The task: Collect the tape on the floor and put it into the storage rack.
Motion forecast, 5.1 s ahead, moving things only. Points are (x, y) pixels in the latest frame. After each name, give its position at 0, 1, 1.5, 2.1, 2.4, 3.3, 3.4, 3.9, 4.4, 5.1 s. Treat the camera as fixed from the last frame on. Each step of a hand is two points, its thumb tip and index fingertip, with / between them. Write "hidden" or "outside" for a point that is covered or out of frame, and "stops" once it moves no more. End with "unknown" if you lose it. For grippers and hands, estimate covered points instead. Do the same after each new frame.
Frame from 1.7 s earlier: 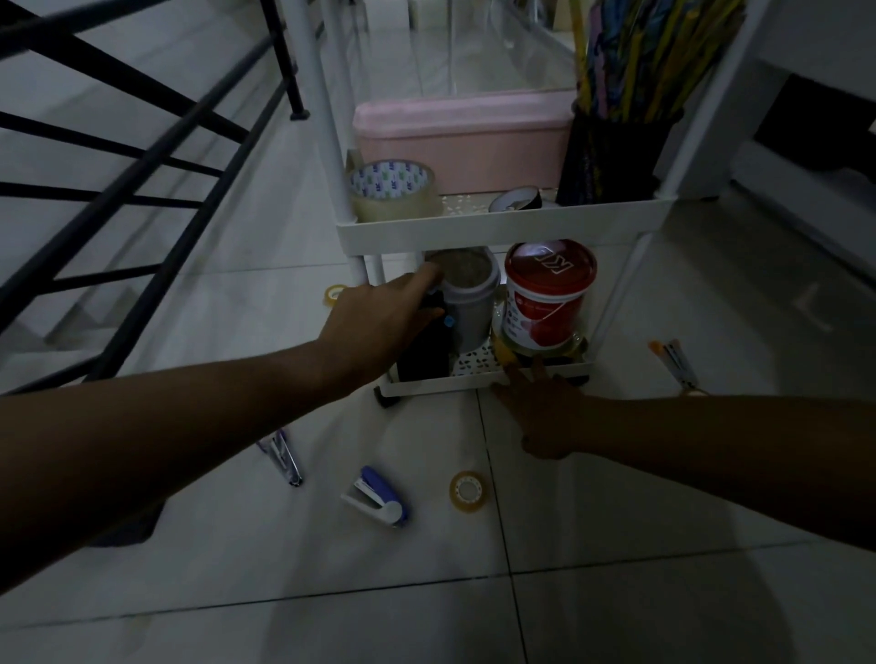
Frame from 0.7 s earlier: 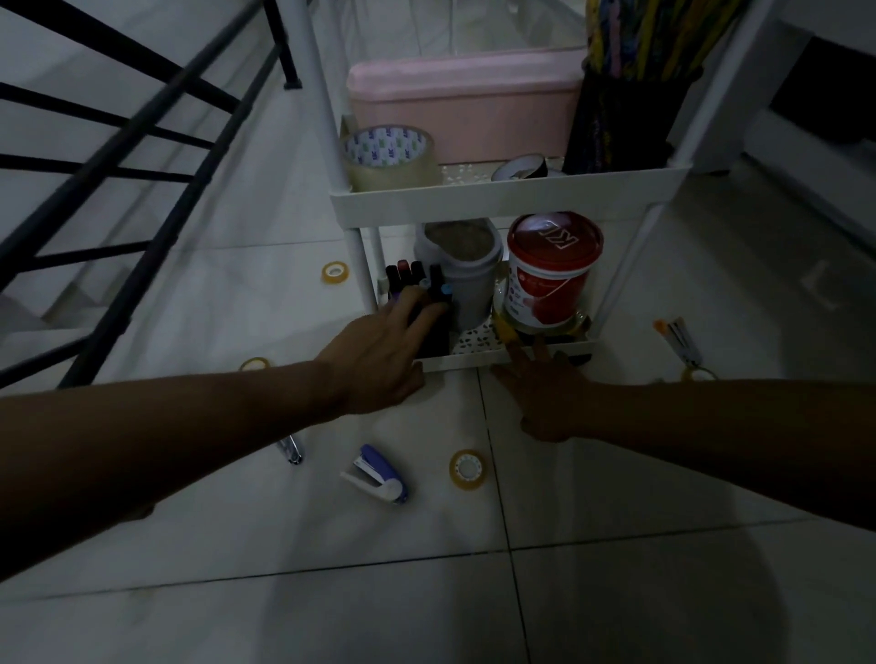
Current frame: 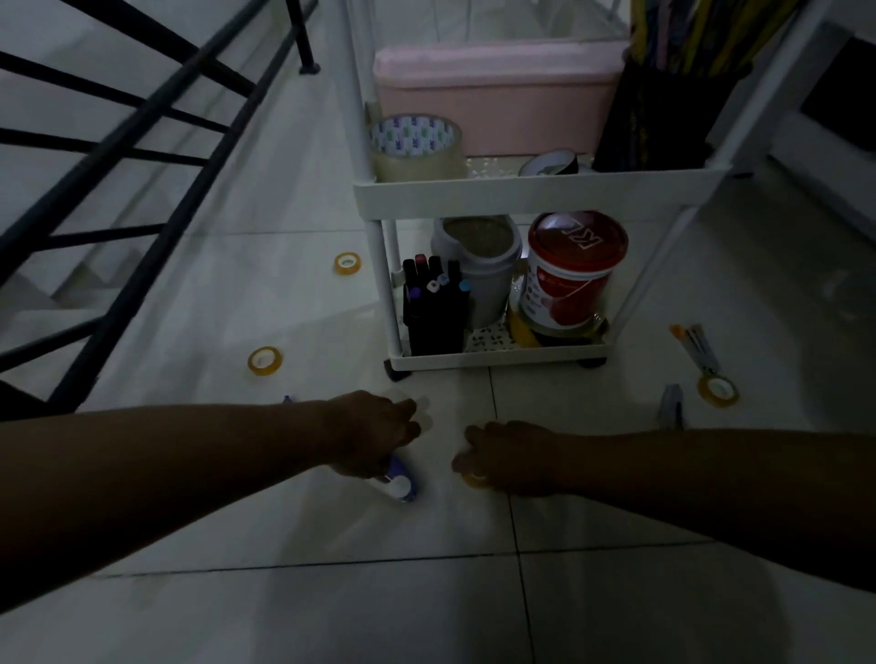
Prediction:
small yellow tape roll: (474, 474) (476, 157) (512, 169) stops
small yellow tape roll: (264, 360) (264, 360) (264, 360) (292, 361) (304, 361) (417, 236) (443, 165) (490, 168) stops
left hand: (391, 462)/(412, 426) (373, 408)/(389, 378) (338, 403)/(346, 380) (274, 380)/(281, 337) (310, 362)/(302, 346) (336, 363)/(336, 342) (334, 355)/(342, 324) (370, 333)/(376, 295) (356, 326)/(359, 287) (362, 301)/(346, 261)
right hand: (487, 478)/(452, 454) (463, 152)/(490, 106) (360, 402)/(349, 378) (340, 428)/(329, 388) (340, 423)/(327, 375) (399, 252)/(431, 210) (423, 185)/(463, 143) (388, 232)/(398, 192) (342, 389)/(329, 356) (328, 408)/(328, 358)

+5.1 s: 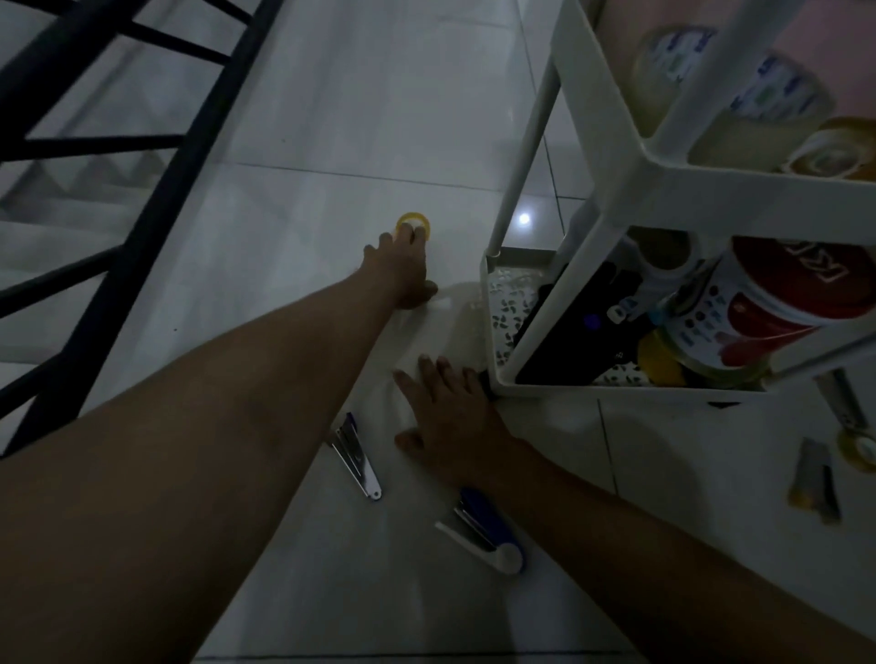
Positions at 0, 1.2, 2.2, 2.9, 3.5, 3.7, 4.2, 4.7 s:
small yellow tape roll: (412, 226) (651, 337) outside stops
small yellow tape roll: (860, 449) (860, 449) (860, 449) (867, 451) (873, 452) (860, 448) (840, 475) outside
left hand: (434, 284)/(415, 227) (648, 387)/(633, 299) (730, 382)/(752, 174) outside outside outside outside outside
right hand: (398, 430)/(398, 362) (667, 361)/(680, 299) outside (857, 492)/(855, 427) (845, 488)/(850, 441) (844, 492)/(857, 438) (860, 501)/(859, 475) outside

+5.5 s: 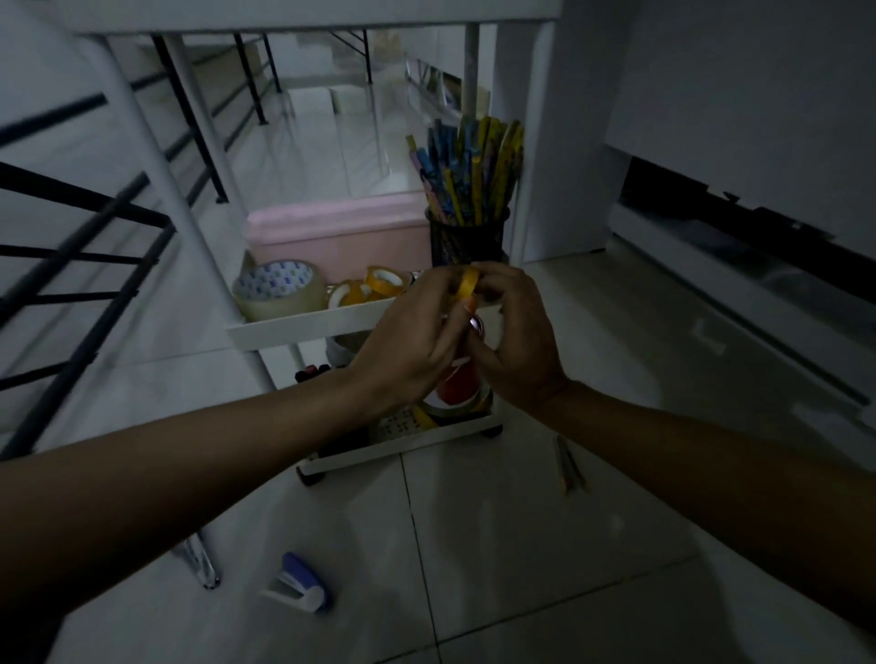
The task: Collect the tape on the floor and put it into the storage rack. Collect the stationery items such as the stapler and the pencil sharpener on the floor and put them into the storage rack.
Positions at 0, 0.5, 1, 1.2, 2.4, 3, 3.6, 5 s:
small yellow tape roll: (468, 285) (379, 258) (377, 270) (375, 270) (365, 267) stops
metal stapler with yellow tip: (569, 465) (569, 465) (569, 465) (569, 465) (542, 501) (471, 309) (382, 13) outside
left hand: (469, 293)/(474, 281) (398, 276)/(378, 245) (388, 258)/(374, 229) (426, 296)/(428, 266) (486, 370)/(468, 296) (464, 255)/(467, 242) (396, 46)/(417, 44) outside
right hand: (459, 311)/(468, 281) (430, 348)/(416, 296) (423, 346)/(405, 292) (429, 351)/(419, 306) (536, 514)/(538, 497) (468, 325)/(480, 323) (416, 99)/(414, 54) unknown

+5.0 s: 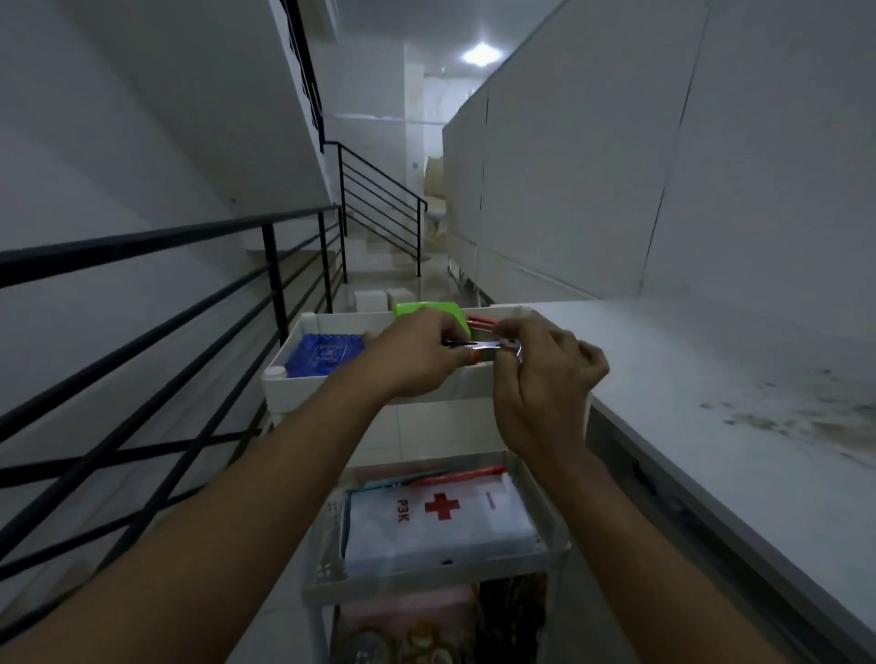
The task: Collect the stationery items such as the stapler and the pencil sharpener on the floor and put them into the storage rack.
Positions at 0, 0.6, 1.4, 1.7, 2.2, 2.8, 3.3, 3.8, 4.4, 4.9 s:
metal stapler with orange tip: outside outside outside outside outside outside outside outside (450, 484) (463, 332)
left hand: (483, 348)/(475, 350) (517, 530)/(519, 519) outside outside outside outside outside outside (460, 521)/(468, 483) (457, 348)/(463, 304)
right hand: (505, 344)/(495, 328) (501, 532)/(508, 519) outside outside outside outside outside outside (486, 490)/(491, 470) (488, 380)/(496, 348)

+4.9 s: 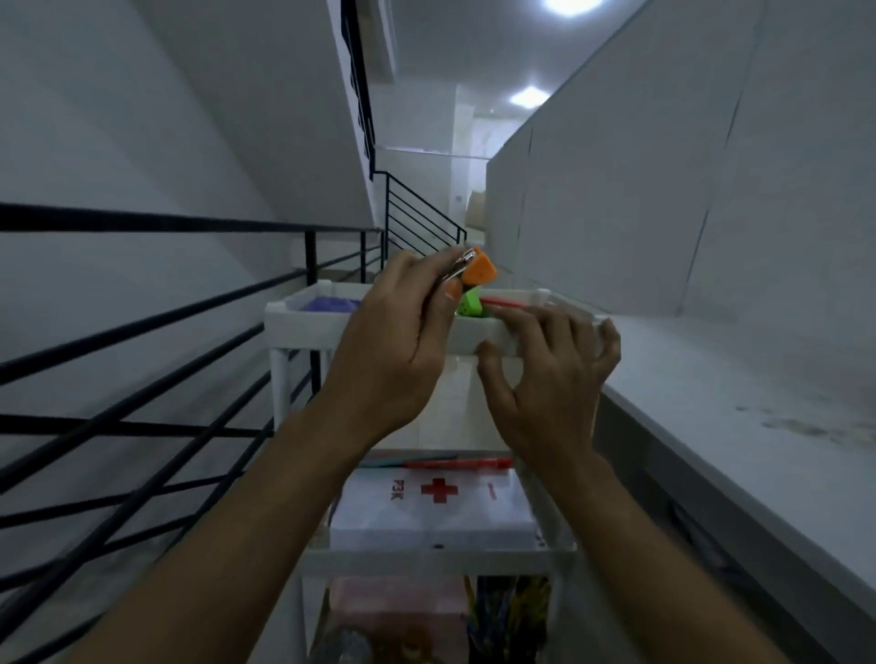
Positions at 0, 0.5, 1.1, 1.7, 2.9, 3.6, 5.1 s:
metal stapler with orange tip: (461, 271) (482, 287) hidden hidden hidden hidden hidden
blue and white stapler: outside outside outside outside outside outside (494, 341)
left hand: (451, 279)/(463, 243) (476, 301)/(483, 277) (434, 455)/(446, 453) outside outside outside (440, 365)/(415, 289)
right hand: (489, 339)/(502, 311) (484, 338)/(509, 317) (422, 485)/(440, 462) outside outside outside (474, 345)/(530, 298)

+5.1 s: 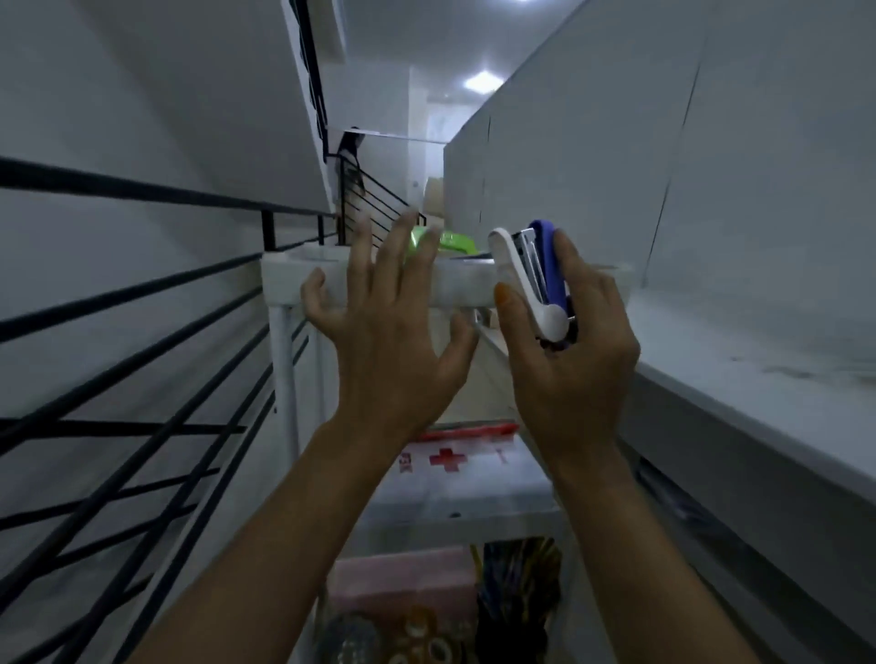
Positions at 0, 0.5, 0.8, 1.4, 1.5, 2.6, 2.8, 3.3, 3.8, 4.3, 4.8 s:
blue and white stapler: (535, 281) (524, 216) (523, 239) (546, 268) (546, 268) hidden hidden hidden hidden hidden hidden
left hand: (465, 316)/(434, 234) (457, 307)/(444, 272) (464, 323)/(442, 279) (375, 470)/(376, 455) (345, 547)/(350, 544) outside outside outside outside outside (394, 623)/(409, 616)
right hand: (512, 287)/(569, 235) (518, 227)/(539, 207) (519, 232)/(533, 231) (411, 370)/(406, 377) (392, 448)/(386, 455) outside outside outside outside outside (462, 632)/(465, 601)

